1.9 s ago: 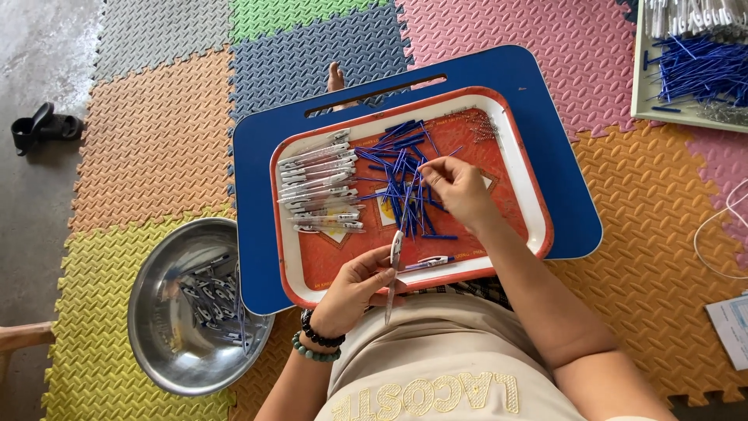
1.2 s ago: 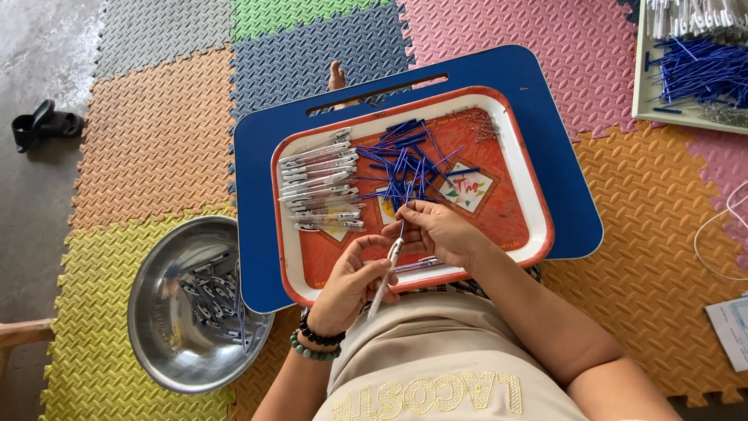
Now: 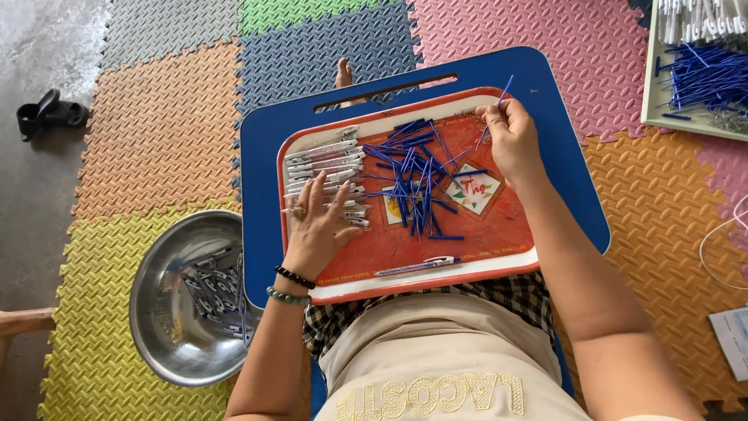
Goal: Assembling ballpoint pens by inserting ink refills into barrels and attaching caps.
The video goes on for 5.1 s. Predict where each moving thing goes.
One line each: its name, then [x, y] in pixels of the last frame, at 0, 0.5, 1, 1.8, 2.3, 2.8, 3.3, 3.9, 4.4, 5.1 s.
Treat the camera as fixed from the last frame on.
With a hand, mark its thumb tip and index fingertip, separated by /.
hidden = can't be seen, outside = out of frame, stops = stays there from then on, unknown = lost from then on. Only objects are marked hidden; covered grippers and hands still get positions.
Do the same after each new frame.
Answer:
clear pen barrel with white clip: [418, 267] [418, 267] [426, 241] [395, 248] [397, 249] [393, 245] [397, 254] [400, 269] [383, 257] [357, 249]
thin blue ink refill: [496, 110] [486, 179] [479, 202] [440, 236] [436, 245] [431, 191] [422, 222] [411, 258] stops
left hand: [358, 222]/[348, 186] [377, 221]/[359, 181] [413, 253]/[427, 234] [389, 248]/[395, 219] [391, 251]/[392, 222] [386, 249]/[388, 224] [391, 252]/[396, 226] [393, 261]/[395, 231] [377, 244]/[387, 231] [347, 233]/[345, 206]
right hand: [493, 105]/[485, 119] [480, 179]/[477, 199] [452, 211]/[458, 207] [401, 241]/[415, 238] [396, 243]/[411, 246] [417, 208]/[417, 195] [395, 204]/[401, 215] [439, 157]/[430, 160] [403, 215]/[387, 221] [442, 176]/[422, 178]

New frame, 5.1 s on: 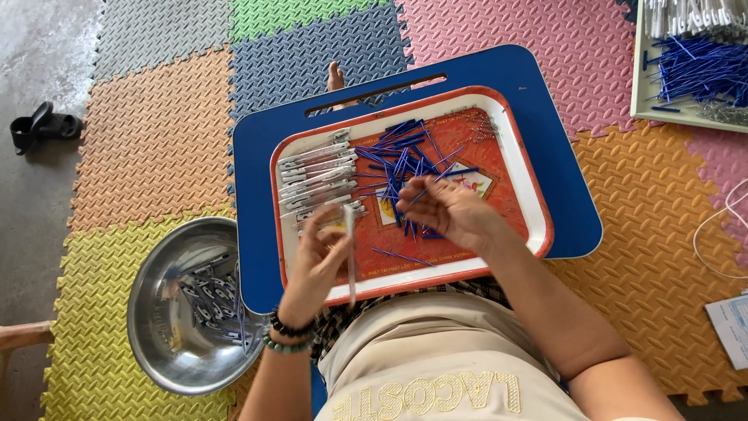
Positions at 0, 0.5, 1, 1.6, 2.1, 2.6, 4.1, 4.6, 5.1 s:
clear pen barrel with white clip: [351, 251] [322, 163] hidden hidden hidden hidden hidden hidden hidden
thin blue ink refill: [428, 188] [494, 105] [506, 95] [479, 202] [506, 184] [529, 191] [403, 235] [485, 229] [475, 246]
bunch of white and blue pens: [214, 298] [214, 298] [214, 298] [214, 298] [247, 181] [248, 189] [395, 293] [412, 281] [404, 266]
left hand: [342, 236]/[340, 209] [316, 171]/[326, 159] [212, 228]/[191, 208] [279, 237]/[234, 241] [283, 215]/[230, 220] [277, 222]/[241, 217] [388, 314]/[391, 269] [420, 299]/[418, 246] [411, 286]/[387, 234]
right hand: [436, 176]/[417, 179] [481, 103]/[490, 113] [493, 94]/[495, 97] [474, 217]/[477, 200] [497, 203]/[493, 185] [514, 206]/[515, 191] [412, 239]/[411, 226] [462, 235]/[466, 225] [467, 261]/[469, 245]

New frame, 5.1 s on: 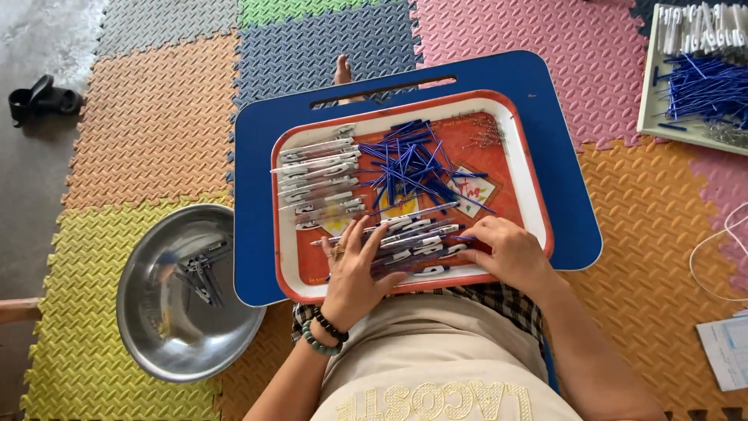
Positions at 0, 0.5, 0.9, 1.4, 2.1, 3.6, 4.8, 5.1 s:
thin blue ink refill: [471, 240] [480, 248] [463, 202] [443, 218] [443, 252] [449, 208] hidden hidden
clear pen barrel with white clip: hidden [431, 269] [416, 241] [386, 252] [393, 255] [399, 271] [377, 267] [370, 265]
left hand: [405, 275]/[385, 222] [377, 262]/[367, 232] [394, 259]/[399, 232] [383, 249]/[390, 228] [386, 258]/[395, 235] [397, 274]/[407, 250] [372, 250]/[380, 241] [368, 247]/[375, 245]
right hand: [462, 254]/[465, 239] [471, 266]/[472, 259] [442, 217]/[442, 215] [448, 197]/[427, 218] [402, 253]/[408, 246] [404, 222]/[408, 226] [401, 203]/[387, 205] [398, 224]/[387, 233]

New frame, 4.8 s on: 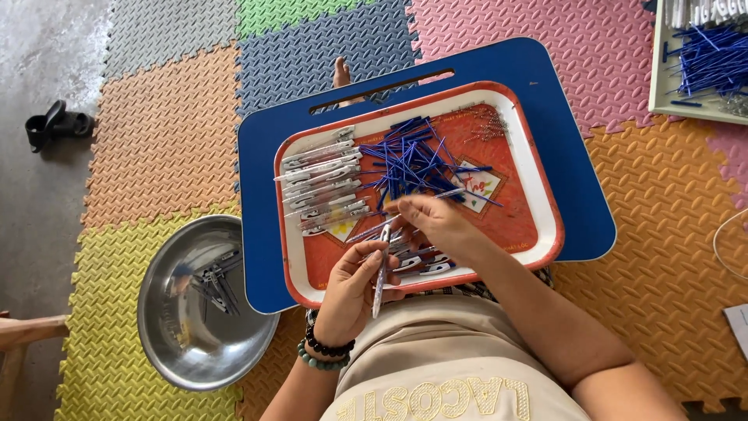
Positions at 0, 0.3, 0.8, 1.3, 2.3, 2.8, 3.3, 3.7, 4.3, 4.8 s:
clear pen barrel with white clip: [381, 270] [374, 269] [357, 285] [328, 255] hidden hidden hidden hidden hidden hidden
thin blue ink refill: hidden hidden [404, 224] [408, 216] [450, 182] [438, 200] [423, 221] [423, 225] [430, 242] [440, 257]
clear pen barrel with white clip: [427, 200] [427, 200] [427, 200] [427, 200] [423, 206] [406, 218] [388, 253] [392, 259] stops
left hand: [375, 254]/[383, 244] [370, 251]/[378, 248] [360, 262]/[367, 263] [323, 235]/[334, 232] [379, 240]/[380, 225] [388, 237]/[383, 215] [379, 248]/[377, 221] [386, 257]/[386, 227] [391, 264]/[389, 231] [394, 266]/[391, 231]
right hand: [401, 204]/[388, 207] [401, 225]/[390, 235] [412, 216]/[399, 219] [421, 204]/[410, 206] [443, 206]/[449, 198] [426, 230]/[427, 225] [418, 226]/[413, 223] [409, 233]/[407, 230] [402, 258]/[408, 243] [400, 266]/[409, 254]

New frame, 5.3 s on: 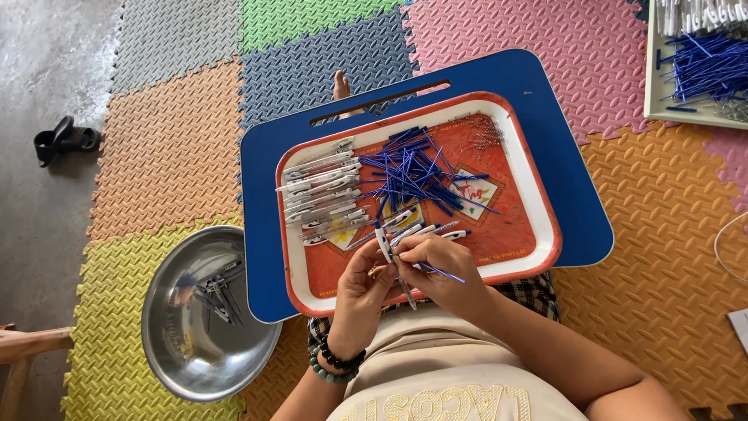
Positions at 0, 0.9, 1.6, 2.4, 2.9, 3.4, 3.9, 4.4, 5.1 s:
clear pen barrel with white clip: [395, 265] [389, 263] [385, 263] [391, 288] [389, 283] [359, 270] [327, 214] hidden hidden
thin blue ink refill: hidden hidden hidden hidden [397, 216] [420, 196] [501, 112] [503, 112] [471, 168]
left hand: [394, 272]/[389, 238] [381, 264]/[378, 237] [380, 261]/[375, 235] [391, 286]/[398, 260] [386, 277]/[391, 250] [355, 263]/[356, 230] [322, 218]/[330, 213] [350, 238]/[354, 227] [363, 237]/[371, 222]
right hand: [398, 271]/[407, 262] [396, 259]/[402, 257] [411, 208]/[412, 181] [441, 157]/[432, 163] [396, 221]/[387, 225] [422, 190]/[414, 198] [491, 120]/[494, 124] [493, 112]/[500, 119] [452, 169]/[454, 172]

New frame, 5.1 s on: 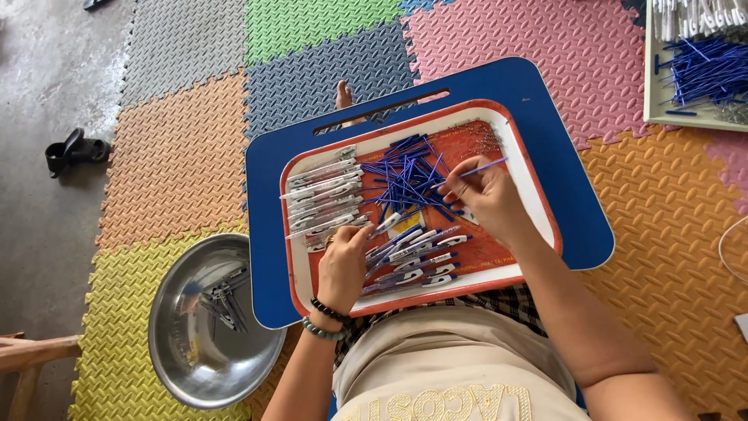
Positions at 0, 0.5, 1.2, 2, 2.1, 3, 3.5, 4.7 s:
thin blue ink refill: [470, 173] [433, 230] [438, 262] [436, 269] [429, 273] hidden hidden hidden
clear pen barrel with white clip: [383, 227] [389, 257] [395, 264] [395, 264] [395, 263] [398, 272] [392, 290] [386, 288]
left hand: [365, 243]/[373, 228] [385, 267]/[385, 235] [394, 277]/[393, 242] [395, 280]/[391, 244] [394, 278]/[390, 243] [395, 281]/[401, 251] [387, 294]/[396, 267] [382, 289]/[396, 270]
right hand: [451, 175]/[453, 178] [406, 245]/[410, 235] [403, 267]/[413, 259] [404, 268]/[414, 262] [401, 266]/[412, 260] [396, 222]/[399, 228] [445, 167]/[438, 171] [397, 226]/[388, 226]

